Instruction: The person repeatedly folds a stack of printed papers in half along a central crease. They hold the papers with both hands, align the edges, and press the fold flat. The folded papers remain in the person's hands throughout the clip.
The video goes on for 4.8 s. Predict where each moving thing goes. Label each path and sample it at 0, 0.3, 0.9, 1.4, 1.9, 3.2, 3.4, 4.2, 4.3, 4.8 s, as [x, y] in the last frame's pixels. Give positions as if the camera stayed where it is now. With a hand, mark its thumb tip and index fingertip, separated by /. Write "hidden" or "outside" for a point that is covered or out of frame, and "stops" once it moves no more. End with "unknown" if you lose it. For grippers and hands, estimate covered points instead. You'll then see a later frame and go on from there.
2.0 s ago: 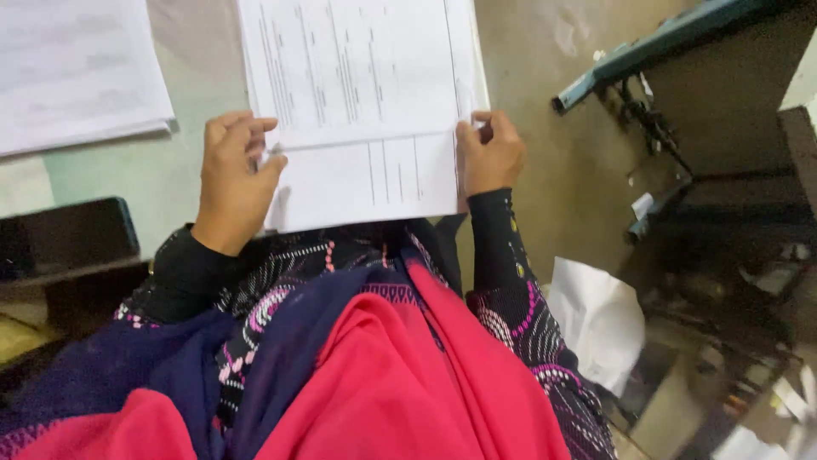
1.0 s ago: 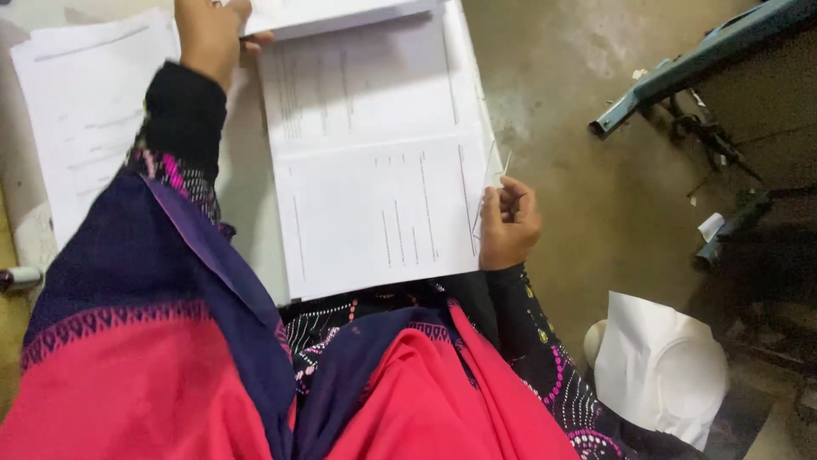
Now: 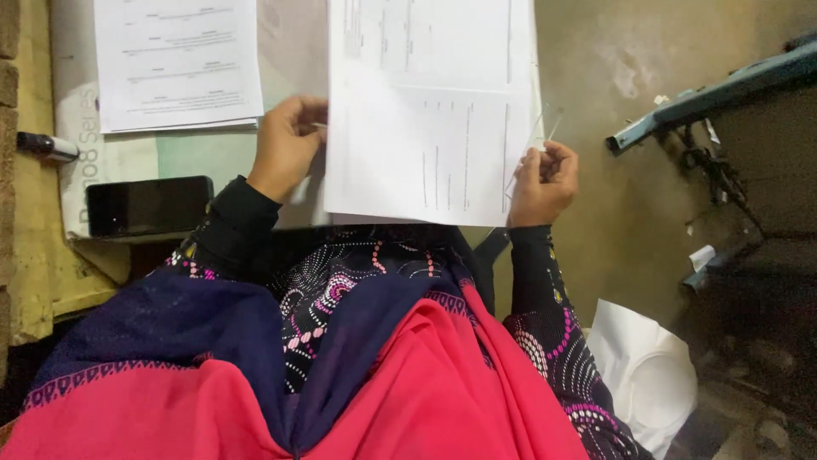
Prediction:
printed paper sheets: [429, 92] [430, 92] [434, 163] [427, 164] [430, 166] [430, 122] stops
small clear creasing tool: [534, 147] [547, 152] [532, 185] [533, 195] [540, 197] [559, 153] [557, 149] [537, 161] [529, 154] [452, 154]
left hand: [330, 132]/[330, 104] [357, 107]/[362, 83] [361, 190]/[374, 183] [354, 161]/[362, 168] [352, 151]/[358, 167] [355, 146]/[327, 108] [354, 148]/[326, 105] [388, 177]/[424, 162] [398, 186]/[429, 164] [405, 186]/[433, 163]
right hand: [535, 150]/[545, 146] [549, 152]/[561, 149] [519, 168]/[518, 167] [516, 175]/[516, 182] [516, 180]/[521, 185] [515, 168]/[546, 156] [514, 169]/[542, 159] [511, 171]/[534, 162] [516, 166]/[544, 150] [456, 170]/[463, 153]

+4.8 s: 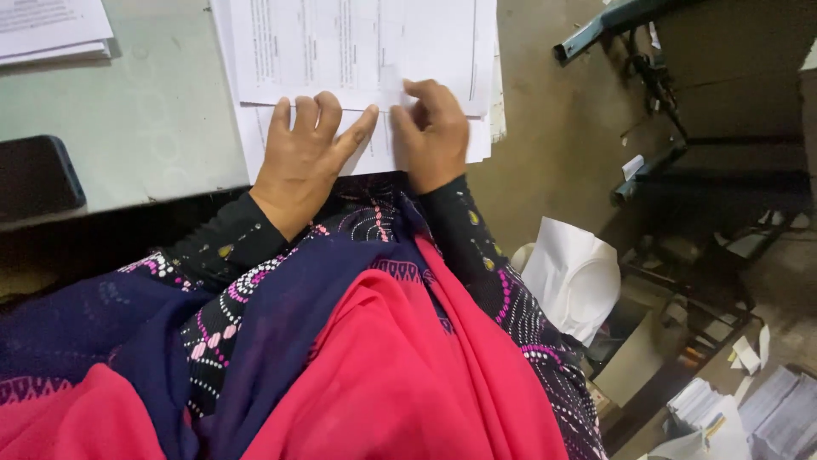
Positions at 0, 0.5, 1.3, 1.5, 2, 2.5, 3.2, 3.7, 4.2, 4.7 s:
printed paper sheets: [364, 51] [362, 44] [348, 32] [345, 35] [359, 31] outside outside outside outside hidden
printed paper sheets: [373, 147] [373, 147] [373, 147] [373, 147] [373, 147] [373, 147] [373, 147] [373, 147] [373, 147] [357, 17]
small clear creasing tool: [396, 89] [442, 100] [245, 115] [309, 104] [499, 105] [521, 53] [435, 60] [455, 81] [447, 84] [440, 93]
left hand: [341, 136]/[373, 105] [333, 134]/[366, 109] [236, 63]/[238, 36] [248, 89]/[242, 38] [255, 93]/[259, 50] [261, 113]/[272, 101] [194, 28]/[175, 21] outside outside [213, 76]/[223, 53]
right hand: [403, 110]/[409, 87] [448, 105]/[463, 84] [265, 129]/[256, 107] [317, 119]/[316, 101] [488, 120]/[498, 107] [504, 40]/[536, 12] [450, 75]/[450, 74] [459, 76]/[461, 74] [457, 80]/[461, 56] [455, 88]/[451, 70]

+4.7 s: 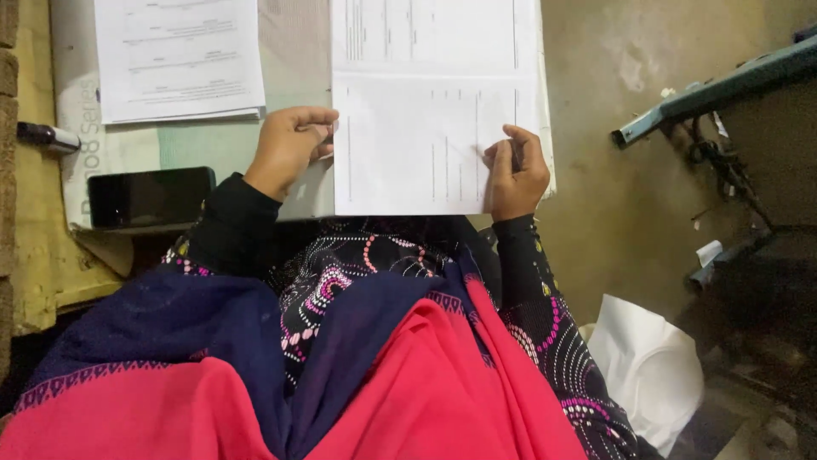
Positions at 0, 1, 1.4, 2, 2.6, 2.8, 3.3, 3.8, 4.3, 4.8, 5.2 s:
printed paper sheets: [437, 79] [441, 121] [437, 141] [440, 134] [442, 103] [437, 101] [429, 97] [429, 93] [428, 101] [423, 99] [411, 90]
small clear creasing tool: [495, 147] [560, 170] [525, 192] [530, 177] [560, 143] [559, 130] [561, 118] [539, 138] [454, 143] [468, 136] [379, 147]
left hand: [324, 128]/[333, 114] [352, 166]/[376, 155] [351, 186]/[374, 181] [353, 155]/[364, 154] [360, 134]/[331, 107] [353, 133]/[326, 99] [352, 137]/[330, 94] [381, 162]/[399, 148] [396, 170]/[415, 151] [387, 166]/[406, 152] [330, 121]/[362, 97]
right hand: [508, 143]/[505, 130] [553, 168]/[552, 154] [517, 172]/[526, 179] [522, 160]/[533, 165] [522, 149]/[559, 140] [522, 145]/[556, 132] [520, 148]/[554, 135] [521, 147]/[546, 129] [458, 161]/[463, 146] [476, 153]/[486, 132] [390, 163]/[386, 146]

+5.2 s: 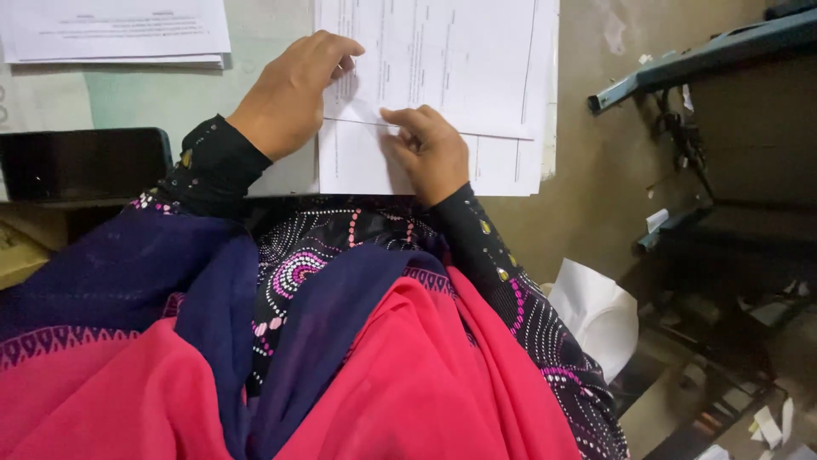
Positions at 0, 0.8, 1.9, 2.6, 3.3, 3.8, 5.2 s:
printed paper sheets: [428, 61] [436, 57] outside outside outside outside hidden
printed paper sheets: [364, 162] [364, 162] [364, 162] [364, 162] [448, 35] [446, 35] [453, 47]
small clear creasing tool: [373, 118] [500, 113] [521, 129] [535, 124] [543, 133] [545, 128] [521, 136]
left hand: [315, 83]/[356, 57] [339, 114]/[357, 74] outside outside [323, 87]/[324, 61] [323, 93]/[312, 62] [347, 85]/[322, 57]
right hand: [384, 138]/[381, 117] [500, 143]/[505, 127] [550, 138]/[548, 137] [549, 136]/[547, 138] [547, 145]/[549, 146] stops

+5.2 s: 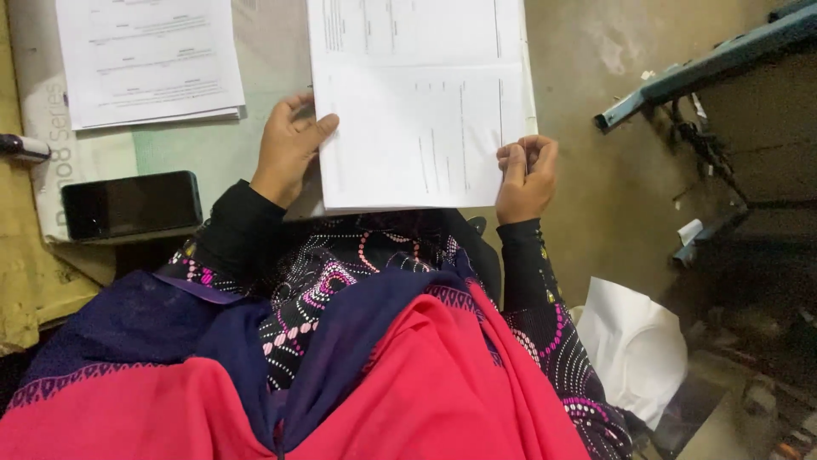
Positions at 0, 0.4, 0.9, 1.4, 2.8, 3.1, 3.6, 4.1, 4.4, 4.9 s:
printed paper sheets: [421, 74] [420, 77] [420, 79] [422, 80] [423, 82] [423, 75] [416, 139] [414, 147] stops
small clear creasing tool: [495, 143] [493, 145] [496, 145] [495, 143] [498, 144] [520, 139] [534, 145] [517, 154] stops
left hand: [335, 115]/[315, 96] [310, 113]/[314, 92] [321, 113]/[311, 94] [326, 116]/[313, 94] [315, 124]/[324, 129] [334, 98]/[346, 76] [331, 164]/[352, 155] [341, 165]/[356, 164] [343, 169]/[358, 168] [331, 144]/[340, 154]

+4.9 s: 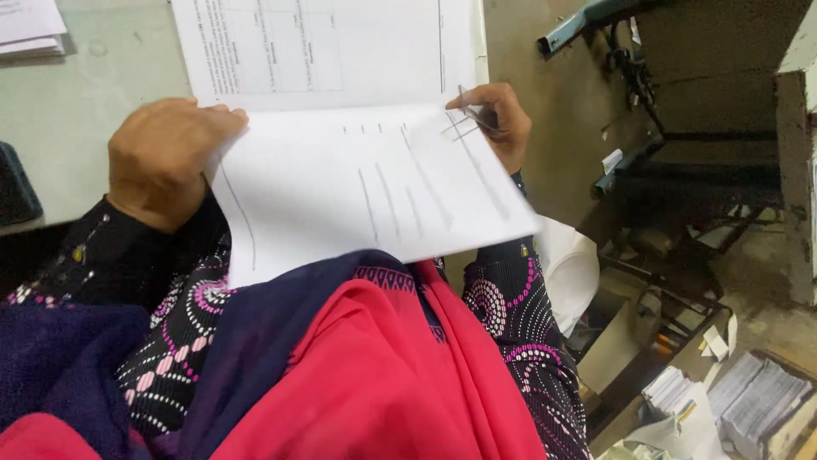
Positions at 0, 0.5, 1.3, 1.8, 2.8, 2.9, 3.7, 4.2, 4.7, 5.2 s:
printed paper sheets: [345, 112] [339, 56] [327, 55] [321, 42] [327, 47] [323, 50] [318, 39] [319, 25] [310, 0] [307, 1]
small clear creasing tool: [465, 118] [488, 83] [487, 73] [486, 65] [358, 95] [368, 90] [298, 103] [272, 125] [293, 97] outside
left hand: [221, 105]/[237, 119] [234, 96]/[173, 62] [216, 105]/[161, 51] [251, 139]/[265, 115] [290, 145]/[331, 107] [289, 144]/[330, 107] [220, 68]/[252, 40] [235, 78]/[254, 38] [244, 117]/[249, 108] [228, 124]/[245, 100]
right hand: [456, 112]/[468, 106] [444, 90]/[489, 80] [446, 98]/[482, 81] [449, 100]/[481, 83] [367, 115]/[376, 97] [382, 115]/[388, 102] [316, 128]/[312, 101] [292, 144]/[289, 118] [309, 86]/[312, 64] outside

